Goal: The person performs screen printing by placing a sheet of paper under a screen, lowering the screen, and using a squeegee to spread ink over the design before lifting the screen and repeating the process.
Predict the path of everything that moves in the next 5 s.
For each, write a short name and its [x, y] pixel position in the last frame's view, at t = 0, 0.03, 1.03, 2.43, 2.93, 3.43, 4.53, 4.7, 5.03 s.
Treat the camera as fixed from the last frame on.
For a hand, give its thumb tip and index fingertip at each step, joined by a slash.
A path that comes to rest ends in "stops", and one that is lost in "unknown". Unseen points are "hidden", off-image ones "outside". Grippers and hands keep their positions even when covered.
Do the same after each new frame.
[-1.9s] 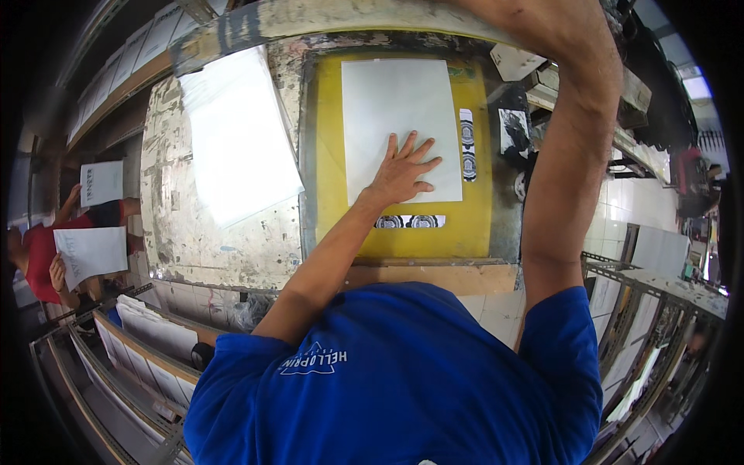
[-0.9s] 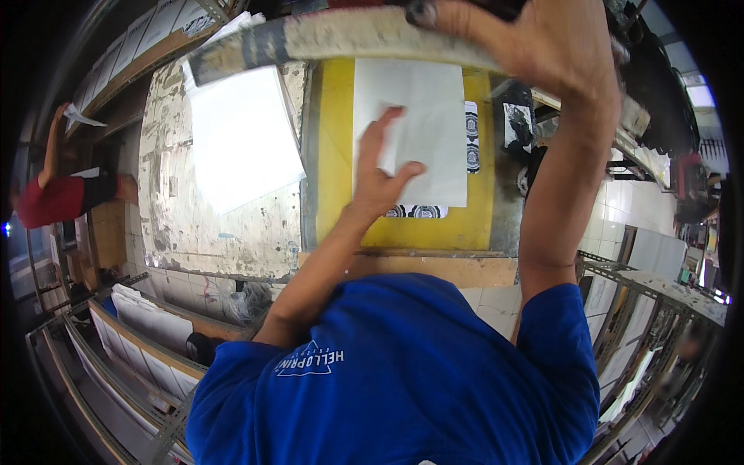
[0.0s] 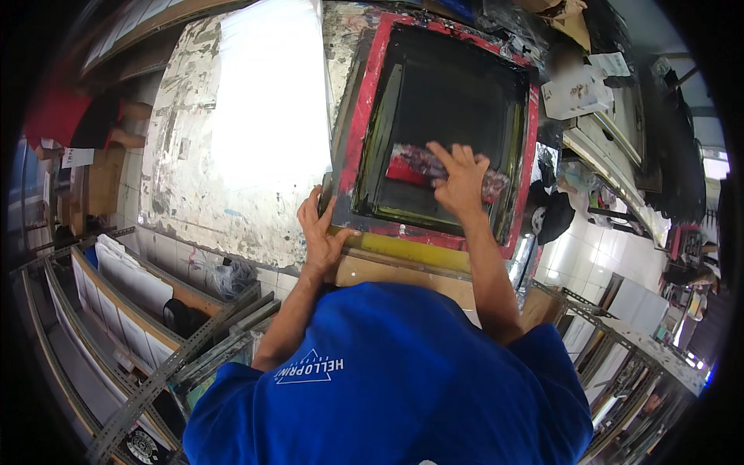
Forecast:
red-edged screen printing frame: [442, 130] [439, 129] [438, 134] [560, 59] [505, 2] [503, 8] [516, 27] [514, 33] [529, 48]
ink-stained red squeegee: [445, 172] [447, 164] [472, 42] [539, 2] hidden hidden hidden hidden hidden
white sheet: hidden hidden hidden [450, 147] [393, 126] [235, 145] [260, 172] stops
white sheet: hidden hidden hidden hidden hidden hidden [372, 129] [406, 129] [439, 143]
left hand: [356, 231]/[337, 195] [356, 232]/[336, 196] [359, 238]/[333, 200] [400, 63]/[396, 59] [287, 77]/[286, 77] [163, 173]/[163, 174] [402, 183]/[405, 154] [441, 187]/[451, 160] [464, 207]/[478, 183]
right hand: [439, 182]/[431, 145] [440, 173]/[432, 136] [474, 50]/[474, 24] [608, 42]/outside outside [582, 1]/outside outside [589, 2]/outside [590, 0]/outside

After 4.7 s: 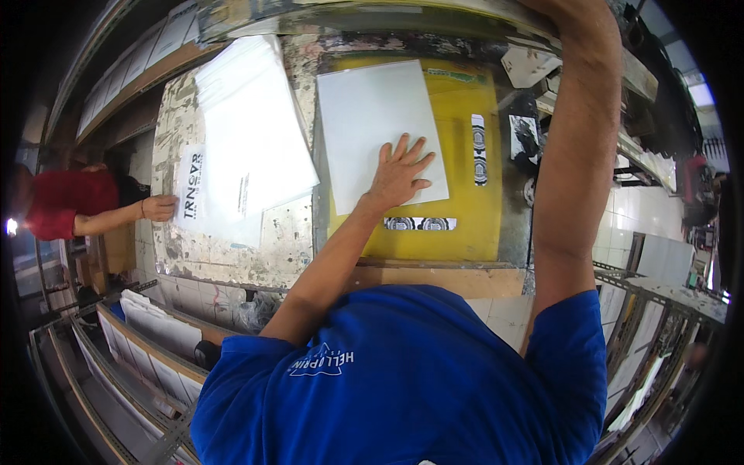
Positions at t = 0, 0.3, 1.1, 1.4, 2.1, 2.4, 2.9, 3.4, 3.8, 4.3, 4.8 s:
red-edged screen printing frame: [401, 14] [423, 20] [400, 104] [417, 132] [406, 126] [405, 131] [411, 131] [422, 127] [443, 92] [426, 14] outside
ink-stained red squeegee: hidden hidden [400, 88] [421, 201] [424, 101] [421, 61] [424, 36] [431, 154] [467, 64] outside outside
white sheet: [381, 136] [417, 142] [421, 184] [421, 184] [421, 184] [421, 184] [421, 184] [421, 184] [421, 184] [425, 147] [409, 131]
left hand: [428, 184]/[431, 156] [455, 198]/[463, 171] [345, 187]/[290, 140] [358, 242]/[321, 200] [360, 246]/[329, 211] [361, 247]/[329, 213] [361, 249]/[328, 215] [345, 229]/[304, 200] [278, 126]/[237, 114] [374, 79]/[358, 70] [327, 76]/[323, 79]
right hand: outside outside [440, 109]/[409, 47] [418, 203]/[406, 166] [421, 111]/[403, 77] [419, 67]/[400, 38] [423, 43]/[413, 19] [439, 157]/[420, 112] [442, 78]/[424, 10] outside outside

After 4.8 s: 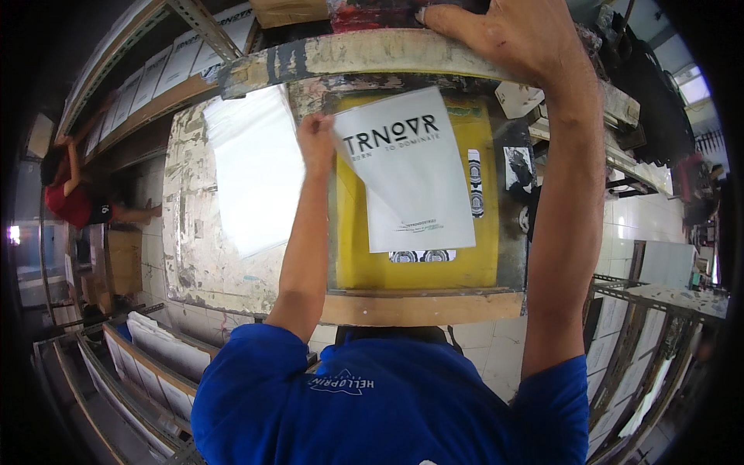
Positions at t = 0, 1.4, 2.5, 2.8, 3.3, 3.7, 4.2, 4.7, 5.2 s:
red-edged screen printing frame: [407, 49] [380, 62] [430, 90] [426, 90] [401, 155] [416, 168] [410, 168] stops
ink-stained red squeegee: [401, 14] hidden hidden hidden [415, 127] [429, 237] [428, 177] [416, 100] [414, 79]
white sheet: [407, 170] [236, 222] stops
white sheet: hidden [259, 160] [388, 176] [418, 182] [418, 207] stops
left hand: [327, 118]/[324, 120] [317, 200]/[314, 198] unknown
right hand: [440, 16]/outside [421, 14]/outside [430, 15]/outside [423, 23]/outside [445, 144]/[429, 88] [421, 236]/[405, 209] [423, 186]/[408, 155] [412, 107]/[397, 81] [416, 86]/[408, 61]

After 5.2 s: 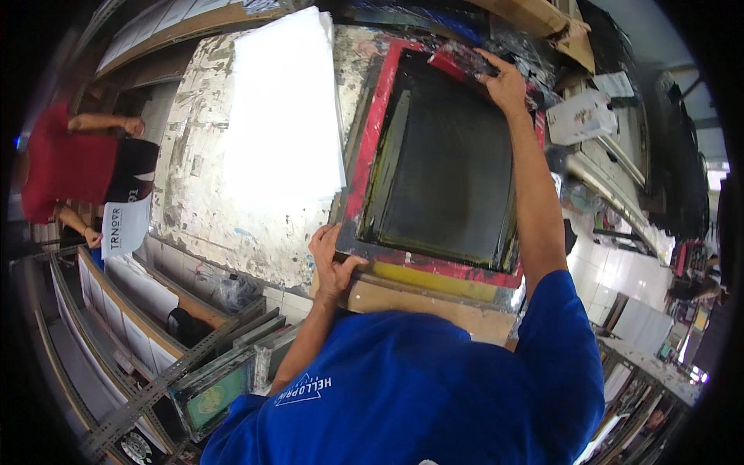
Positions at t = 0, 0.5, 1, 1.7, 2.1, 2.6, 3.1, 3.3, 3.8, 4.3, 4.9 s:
red-edged screen printing frame: [446, 163] [465, 165] [532, 77] [538, 57] [511, 46] [512, 53] [517, 54] [527, 67] [549, 96] [513, 92] [447, 165]
ink-stained red squeegee: [479, 72] [475, 225] [516, 26] hidden hidden hidden hidden hidden hidden hidden [448, 240]
white sheet: [474, 212] [474, 212] [474, 212] [468, 183] [325, 160] [171, 312] stops
white sheet: hidden hidden hidden hidden hidden hidden [349, 154] [387, 154] [448, 172] [457, 184] hidden
left hand: [368, 261]/[340, 225] [357, 228]/[318, 197] [409, 80]/[400, 67] [375, 90]/[373, 88] [231, 151]/[227, 151] [290, 165]/[276, 155] [379, 196]/[373, 176] [411, 207]/[413, 178] [459, 233]/[471, 206] [460, 214]/[453, 168] [368, 254]/[343, 216]
right hand: [478, 80]/[479, 53] [482, 226]/[474, 179] [598, 69]/[577, 8] [607, 30]/outside [599, 19]/outside [605, 39]/outside [602, 37]/[595, 6] [596, 35]/[583, 2] [608, 43]/[585, 6] [589, 61]/[572, 16] [435, 239]/[432, 203]

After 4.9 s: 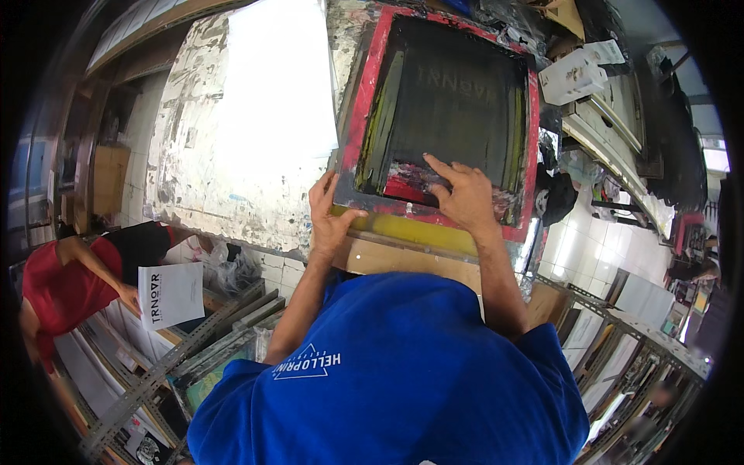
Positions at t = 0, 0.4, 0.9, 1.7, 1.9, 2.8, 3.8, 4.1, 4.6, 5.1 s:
red-edged screen printing frame: [442, 120] [439, 116] [439, 115] [439, 118] [444, 116] outside outside outside outside outside
ink-stained red squeegee: [448, 191] [453, 135] [462, 56] [486, 73] [472, 109] outside outside outside outside hidden
white sheet: hidden hidden hidden hidden hidden [456, 126] [280, 120] [237, 139] [177, 252] [177, 252]
white sheet: hidden hidden hidden hidden hidden hidden hidden hidden [279, 77] [366, 126]
left hand: [366, 213]/[339, 174] [365, 216]/[342, 182] [365, 220]/[341, 184] [361, 219]/[334, 186] [360, 211]/[327, 178] [407, 58]/[397, 45] [194, 151]/[191, 153] [191, 153]/[181, 159] [318, 121]/[313, 124] [404, 169]/[407, 144]
right hand: [434, 191]/[429, 153] [444, 145]/[438, 107] [453, 61]/[446, 29] [492, 70]/[497, 41] [483, 116]/[485, 72] outside outside outside outside outside

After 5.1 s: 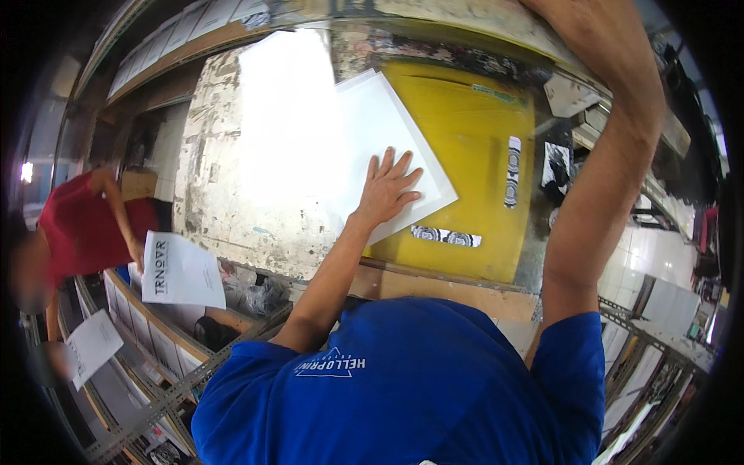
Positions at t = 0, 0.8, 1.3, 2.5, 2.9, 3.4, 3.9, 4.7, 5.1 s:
red-edged screen printing frame: [465, 19] [468, 27] [472, 27] [499, 49] [467, 58] [450, 146] [448, 144] [448, 142] [449, 148]
ink-stained red squeegee: hidden hidden hidden hidden hidden [455, 207] [457, 176] [465, 60] [474, 88]
white sheet: [378, 157] [424, 144] [314, 156] [307, 156] stops
white sheet: [387, 151] [375, 137] [375, 137] [453, 158] [460, 162] hidden hidden hidden hidden
left hand: [417, 198]/[419, 173] [382, 150]/[371, 147] [286, 171]/[262, 153] [478, 216]/[486, 181] [468, 190]/[442, 131] [379, 242]/[347, 201] [380, 244]/[355, 215] [381, 249]/[354, 216] [379, 247]/[348, 216]
right hand: outside outside outside outside [525, 34]/outside [449, 215]/[436, 177] [450, 182]/[441, 148] [456, 59]/[447, 36] [482, 88]/[480, 55]

